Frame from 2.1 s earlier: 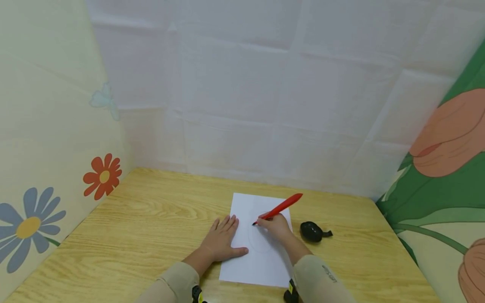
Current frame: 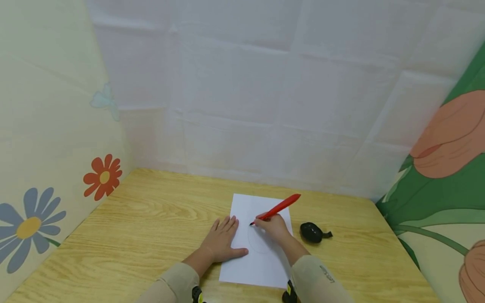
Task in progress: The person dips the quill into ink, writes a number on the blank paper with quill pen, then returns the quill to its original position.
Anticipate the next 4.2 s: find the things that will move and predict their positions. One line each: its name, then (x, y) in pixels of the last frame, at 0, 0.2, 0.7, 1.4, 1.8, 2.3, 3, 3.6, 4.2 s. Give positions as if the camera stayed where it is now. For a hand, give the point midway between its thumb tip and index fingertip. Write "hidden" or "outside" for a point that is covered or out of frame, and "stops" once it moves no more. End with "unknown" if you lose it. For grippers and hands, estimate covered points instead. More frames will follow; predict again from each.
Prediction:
red feather quill pen: (277, 209) (279, 208) (293, 208) (317, 213) (334, 219) (351, 225) (350, 239) (335, 243) (324, 238)
right hand: (248, 220) (249, 218) (261, 216) (283, 218) (298, 220) (313, 223) (319, 224) (321, 223) (325, 220)

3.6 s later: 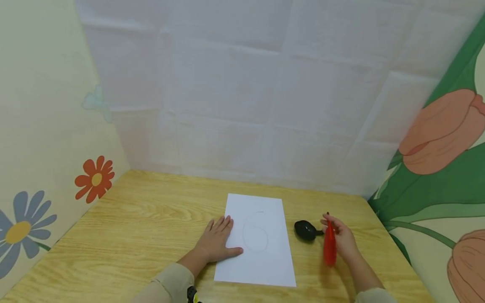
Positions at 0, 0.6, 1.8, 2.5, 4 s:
red feather quill pen: (330, 240) (318, 235) (330, 257) stops
right hand: (316, 221) (320, 218) (317, 229) (316, 236) (309, 208)

